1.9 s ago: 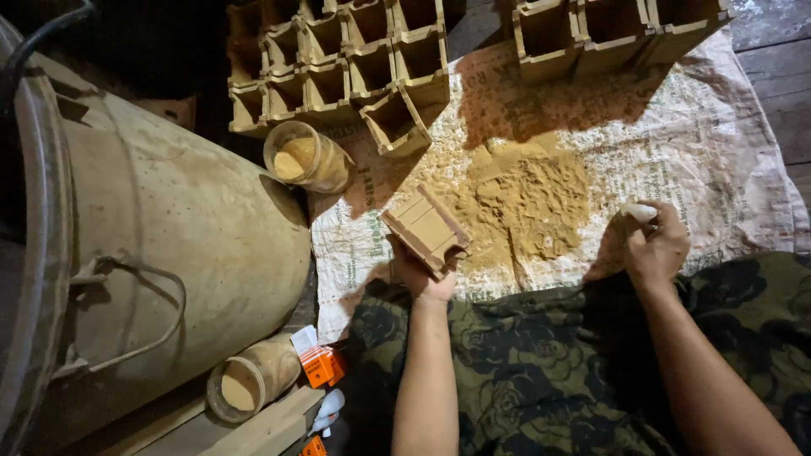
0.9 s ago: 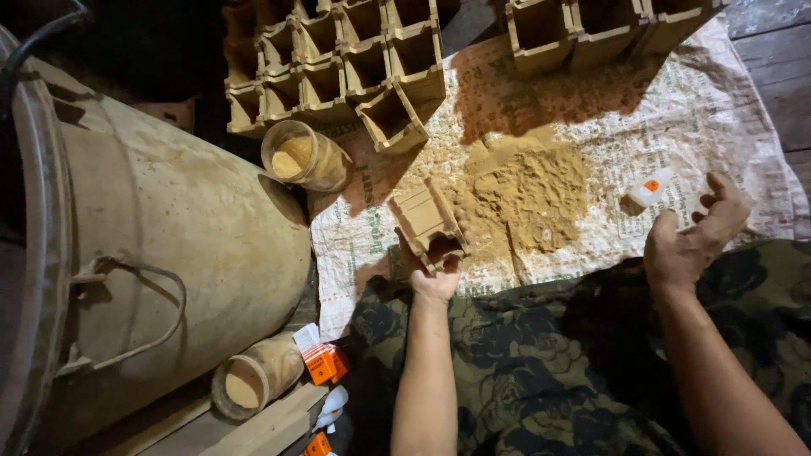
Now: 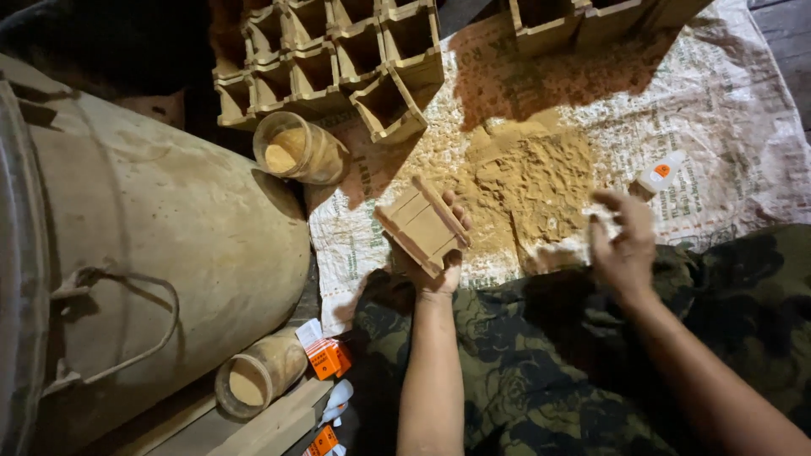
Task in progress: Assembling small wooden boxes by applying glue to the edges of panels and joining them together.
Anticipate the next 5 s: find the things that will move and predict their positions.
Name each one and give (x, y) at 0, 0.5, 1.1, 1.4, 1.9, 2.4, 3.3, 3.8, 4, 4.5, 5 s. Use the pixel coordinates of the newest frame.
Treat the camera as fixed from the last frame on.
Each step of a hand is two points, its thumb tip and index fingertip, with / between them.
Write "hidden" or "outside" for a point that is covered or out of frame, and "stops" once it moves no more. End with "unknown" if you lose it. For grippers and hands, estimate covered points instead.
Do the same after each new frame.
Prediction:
small white glue bottle: (659, 174) (659, 174) (659, 174) (659, 174) (659, 174) (659, 174) (649, 168) (650, 163) (644, 164) (544, 206) (531, 209)
small grooved wooden box: (423, 225) (407, 237) (438, 223) (446, 219) (441, 220) (445, 220) (441, 219) (446, 221) (448, 219) (439, 218) (441, 218)
left hand: (382, 212)/(449, 188) (387, 239)/(426, 202) (411, 252)/(424, 225) (431, 236)/(424, 216) (437, 240)/(433, 223) (442, 241)/(434, 227) (434, 234)/(442, 224) (441, 232)/(445, 223) (445, 231)/(448, 228) (433, 225)/(436, 223) (436, 226)/(436, 223)
right hand: (592, 219)/(594, 195) (467, 254)/(456, 246) (427, 245)/(451, 248) (484, 239)/(479, 230) (498, 215)/(488, 227) (498, 207)/(490, 219) (638, 176)/(659, 186) (640, 169)/(670, 154) (642, 169)/(662, 168) (542, 216)/(546, 193) (531, 213)/(536, 204)

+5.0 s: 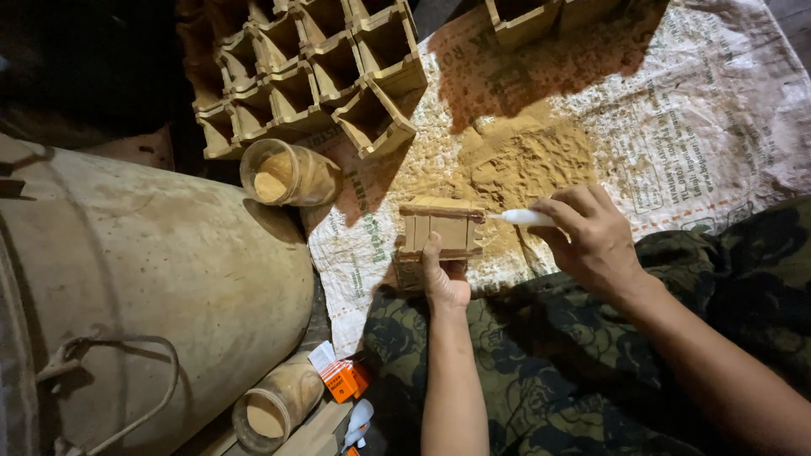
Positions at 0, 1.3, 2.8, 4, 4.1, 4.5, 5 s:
small white glue bottle: (528, 218) (635, 163) (641, 171) stops
small grooved wooden box: (440, 229) (441, 227) (478, 223) outside outside outside outside
left hand: (435, 239)/(435, 235) (438, 240)/(435, 230) (504, 250)/(500, 247) (398, 204)/(386, 200) (399, 203)/(387, 199) (401, 204)/(385, 199) (409, 205)/(387, 204)
right hand: (530, 220)/(534, 211) (623, 171)/(641, 164) (502, 264)/(507, 256) outside outside outside (419, 46)/(426, 75)

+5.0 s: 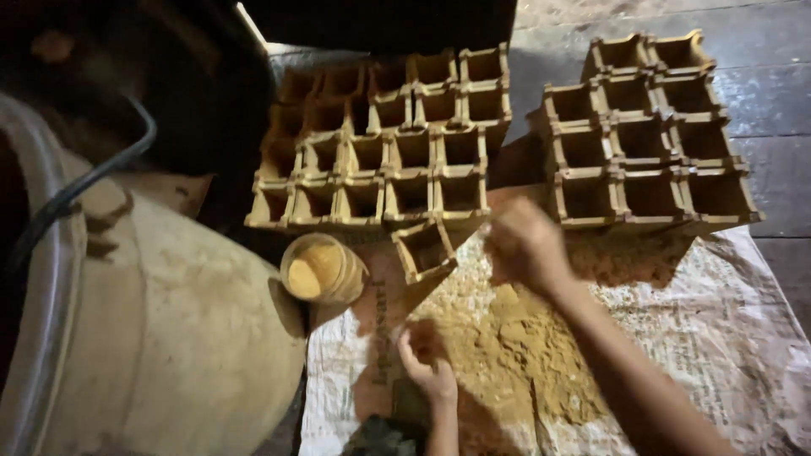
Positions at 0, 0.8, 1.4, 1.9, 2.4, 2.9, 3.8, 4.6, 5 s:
small grooved wooden box: (423, 251) (466, 343) (456, 332) (450, 332) (481, 356) (516, 367) (518, 377) (517, 378) (511, 374)
left hand: (431, 338)/(409, 330) (480, 374)/(481, 362) (439, 350)/(412, 341) (445, 344)/(435, 342) (449, 352)/(466, 374) (466, 373)/(479, 368) (492, 363)/(501, 376) (495, 391)/(490, 380) (510, 398)/(494, 385)
right hand: (502, 219)/(501, 243) (483, 363)/(467, 351) (553, 377)/(578, 343) (552, 357)/(569, 323) (549, 352)/(551, 350) (558, 338)/(559, 354) (574, 338)/(569, 347) (561, 377)/(571, 357) (557, 366)/(559, 357)

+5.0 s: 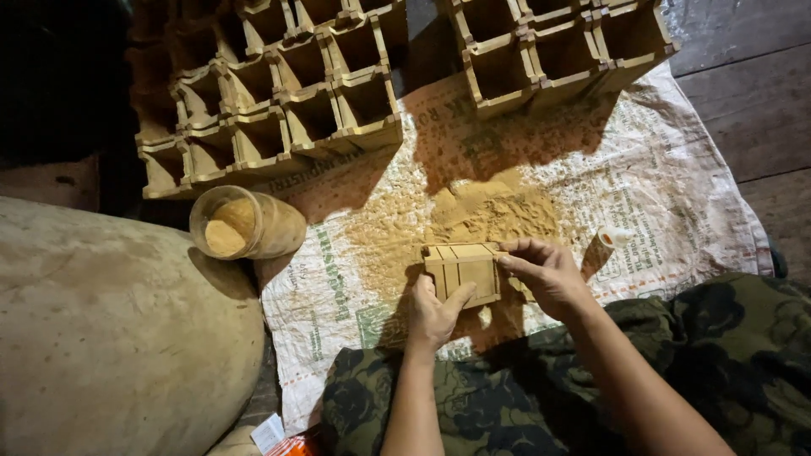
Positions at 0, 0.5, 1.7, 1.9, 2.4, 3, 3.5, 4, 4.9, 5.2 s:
left hand: (467, 297)/(451, 290) (464, 296)/(450, 288) (468, 295)/(451, 292) (470, 292)/(453, 288) (465, 291)/(448, 288) (465, 291)/(449, 296) (440, 286)/(435, 277) (471, 295)/(451, 291) (476, 294)/(450, 292) (466, 295)/(450, 290)
right hand: (499, 256)/(502, 246) (507, 258)/(505, 243) (487, 252)/(504, 241) (480, 263)/(501, 245) (504, 259)/(507, 238) (463, 271)/(489, 236) (524, 270)/(521, 249) (504, 262)/(503, 265) (514, 240)/(521, 246) (463, 259)/(468, 252)

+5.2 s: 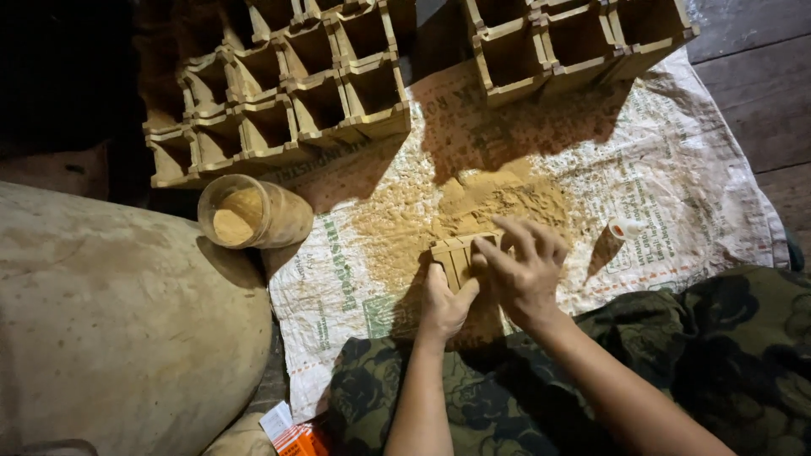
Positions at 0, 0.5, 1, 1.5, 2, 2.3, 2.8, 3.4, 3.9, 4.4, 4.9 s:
left hand: (474, 287)/(458, 282) (474, 290)/(453, 278) (487, 289)/(460, 270) (476, 292)/(454, 277) (452, 280)/(436, 272) (493, 282)/(472, 273) (472, 293)/(464, 286) (464, 301)/(459, 283) (485, 288)/(461, 286) (495, 287)/(464, 284) (466, 292)/(455, 290)
right hand: (473, 251)/(477, 243) (470, 284)/(469, 253) (477, 275)/(482, 243) (530, 229)/(520, 229) (500, 246)/(504, 242) (534, 232)/(537, 234) (470, 254)/(480, 241) (467, 255)/(477, 237) (528, 245)/(527, 217) (502, 231)/(508, 230) (458, 248)/(464, 237)

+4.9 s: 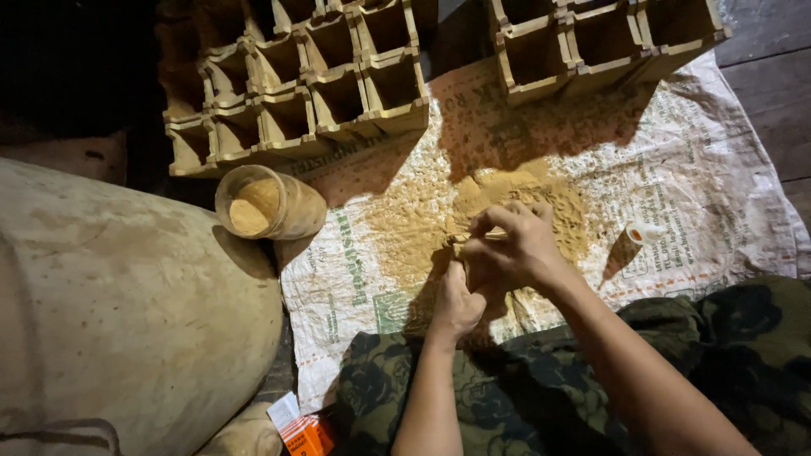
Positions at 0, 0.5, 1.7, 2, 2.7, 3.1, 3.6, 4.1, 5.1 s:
left hand: (477, 290)/(466, 288) (497, 292)/(476, 282) (473, 299)/(475, 286) (496, 291)/(474, 287) stops
right hand: (472, 246)/(479, 235) (531, 213)/(533, 213) (461, 245)/(467, 231) (499, 215)/(499, 212) (530, 233)/(532, 236) (504, 268)/(506, 254) (489, 278)/(488, 249) (512, 274)/(509, 245) (547, 247)/(550, 245)

